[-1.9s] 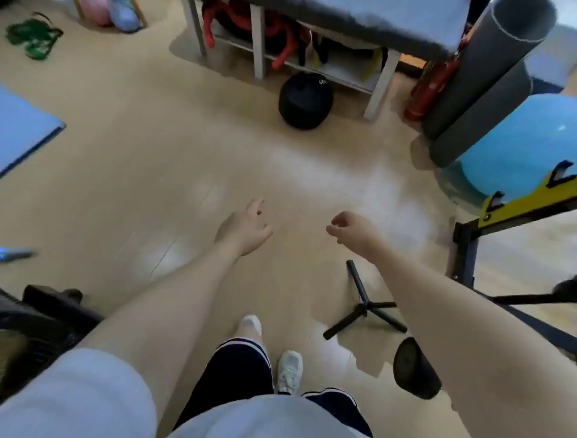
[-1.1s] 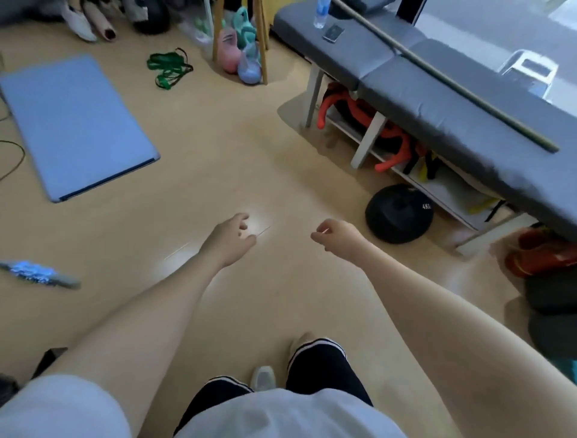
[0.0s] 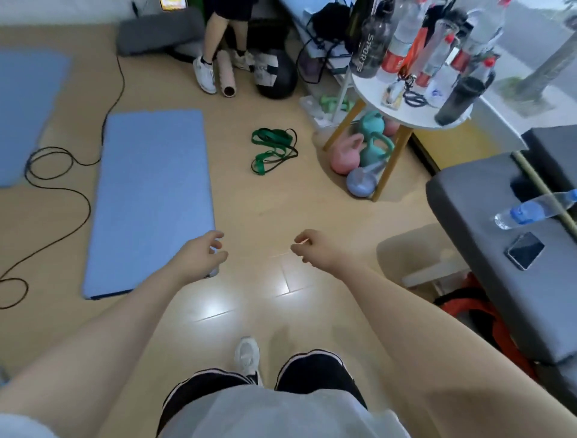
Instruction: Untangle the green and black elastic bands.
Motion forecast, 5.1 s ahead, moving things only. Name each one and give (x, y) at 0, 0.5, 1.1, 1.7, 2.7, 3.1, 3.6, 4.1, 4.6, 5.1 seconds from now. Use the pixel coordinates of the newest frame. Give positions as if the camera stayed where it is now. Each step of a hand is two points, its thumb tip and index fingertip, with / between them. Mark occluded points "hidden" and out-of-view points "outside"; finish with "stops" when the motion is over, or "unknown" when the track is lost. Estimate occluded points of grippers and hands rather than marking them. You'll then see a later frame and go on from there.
green elastic band: (272, 144) (272, 144) (272, 144) (272, 144) (272, 144) (271, 147) (272, 159) (281, 138) (275, 136) (272, 139)
black elastic band: (291, 152) (291, 152) (291, 152) (291, 152) (291, 152) (280, 153) (283, 166) (292, 145) (292, 142) (286, 142)
left hand: (226, 250)/(224, 232) (270, 122)/(268, 115) (213, 57)/(210, 56) (220, 5)/(224, 7) (268, 55)/(273, 61) (270, 119)/(275, 122) (280, 136)/(283, 131) (292, 116)/(298, 115) (280, 115)/(285, 116) (279, 119)/(282, 118)
right hand: (290, 246)/(294, 244) (317, 131)/(319, 134) (247, 57)/(250, 61) (274, 25)/(277, 35) (281, 66)/(280, 73) (280, 128)/(284, 133) (281, 142)/(287, 145) (291, 119)/(297, 121) (283, 123)/(289, 125) (277, 123)/(282, 128)

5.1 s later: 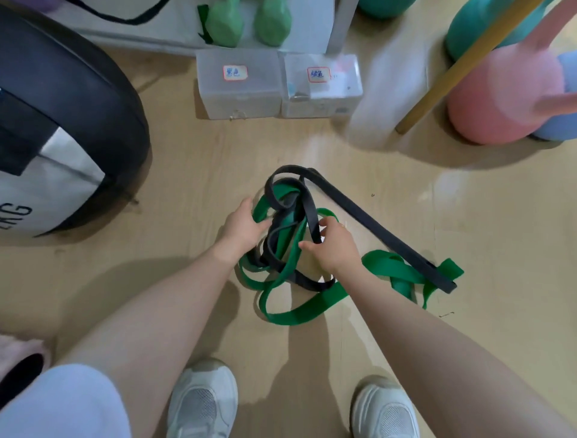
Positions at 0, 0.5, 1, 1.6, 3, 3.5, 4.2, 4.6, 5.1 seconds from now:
green elastic band: (293, 257) (279, 256) (284, 236) (264, 255) (308, 229) (311, 253) (363, 236) (333, 247) (345, 262)
black elastic band: (316, 221) (310, 218) (319, 206) (305, 213) (318, 209) (292, 222) (327, 225) (313, 219) (317, 218)
left hand: (271, 218)/(257, 201) (236, 214)/(224, 193) (282, 245)/(272, 222) (246, 225)/(245, 206) (231, 222)/(219, 204) (201, 229)/(199, 217) (247, 188)/(245, 179) (290, 239)/(295, 209) (321, 238)/(307, 227)
right hand: (299, 239)/(317, 225) (319, 230)/(324, 224) (344, 223)/(347, 217) (297, 245)/(295, 230) (246, 215)/(244, 196) (243, 243)/(246, 231) (449, 190)/(441, 178) (353, 220)/(341, 196) (313, 250)/(315, 205)

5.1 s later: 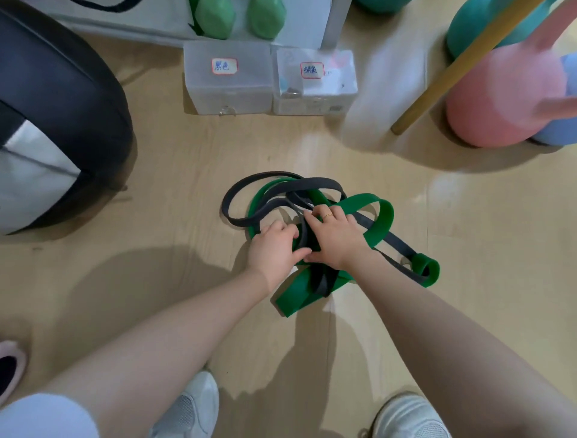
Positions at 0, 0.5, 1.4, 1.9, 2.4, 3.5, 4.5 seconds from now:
green elastic band: (334, 266) (309, 252) (339, 264) (334, 242) (350, 247) (339, 234) (369, 253)
black elastic band: (305, 221) (295, 214) (293, 234) (270, 229) (283, 224) (271, 209) (294, 236)
left hand: (309, 241)/(295, 230) (280, 219)/(282, 219) (225, 149)/(235, 150) (180, 252)/(166, 222) (294, 236)/(311, 205) (214, 204)/(224, 194) (308, 230)/(296, 220)
right hand: (300, 254)/(304, 207) (300, 246)/(304, 228) (370, 266)/(366, 252) (280, 247)/(290, 234) (369, 198)/(366, 192) (374, 186)/(374, 183) (306, 250)/(318, 210)

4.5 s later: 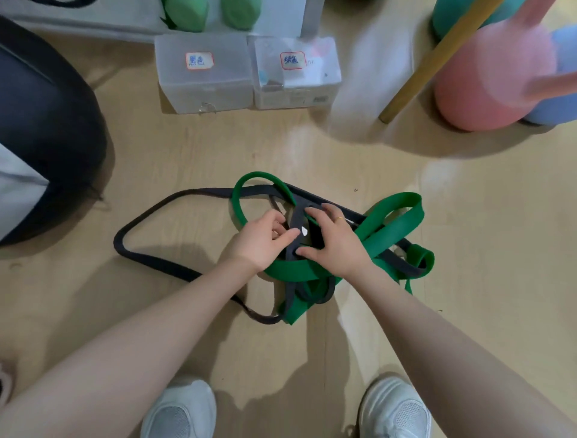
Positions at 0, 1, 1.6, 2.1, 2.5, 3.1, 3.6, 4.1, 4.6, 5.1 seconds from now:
green elastic band: (361, 248) (342, 250) (346, 239) (357, 240) (343, 229) (322, 225) (313, 236) (343, 231) (341, 229) (336, 226)
black elastic band: (284, 235) (236, 235) (229, 219) (227, 218) (212, 210) (230, 230) (212, 249) (233, 237) (230, 233) (228, 235)
left hand: (297, 229)/(285, 218) (204, 203)/(210, 195) (248, 218)/(252, 193) (271, 265)/(270, 237) (259, 247)/(264, 223) (247, 271)/(258, 260) (153, 282)/(154, 296) (253, 258)/(240, 244) (245, 227)/(225, 212) (235, 231)/(227, 216)
right hand: (296, 249)/(306, 207) (434, 213)/(430, 204) (334, 221)/(340, 204) (323, 255)/(311, 238) (351, 231)/(337, 211) (317, 227)/(322, 198) (308, 177)/(326, 184) (270, 243)/(259, 226) (258, 198)/(256, 187) (255, 233)/(253, 223)

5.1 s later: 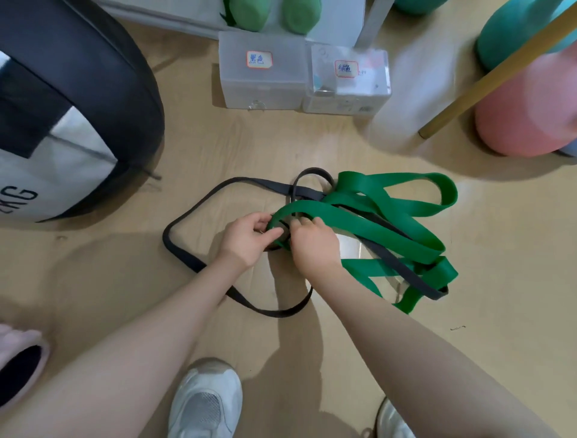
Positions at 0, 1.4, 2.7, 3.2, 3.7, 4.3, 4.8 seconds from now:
green elastic band: (379, 233) (365, 233) (390, 235) (368, 220) (383, 216) (357, 215) (343, 224)
black elastic band: (270, 230) (294, 237) (327, 236) (312, 248) (325, 231) (292, 242) (280, 239)
left hand: (281, 227)/(271, 212) (290, 195)/(290, 189) (409, 245)/(403, 236) (330, 193)/(330, 192) (413, 279)/(425, 252) (287, 299)/(306, 291) (264, 298)/(266, 244)
right hand: (296, 231)/(294, 221) (348, 251)/(356, 212) (431, 319)/(448, 319) (415, 322)/(410, 316) (450, 266)/(452, 250) (369, 263)/(362, 244) (403, 203)/(394, 204)

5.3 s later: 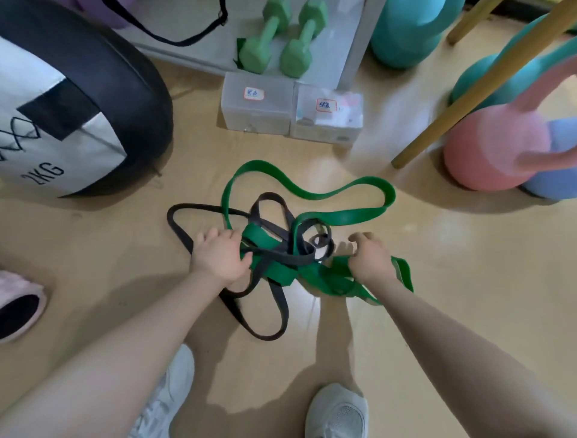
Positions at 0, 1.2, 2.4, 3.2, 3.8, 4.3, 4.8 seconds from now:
green elastic band: (307, 230) (281, 206) hidden hidden hidden hidden hidden
black elastic band: (257, 253) (257, 218) hidden hidden hidden hidden hidden
left hand: (251, 248)/(238, 223) (288, 142)/(301, 142) unknown
right hand: (358, 255)/(353, 243) (304, 188)/(313, 152) unknown

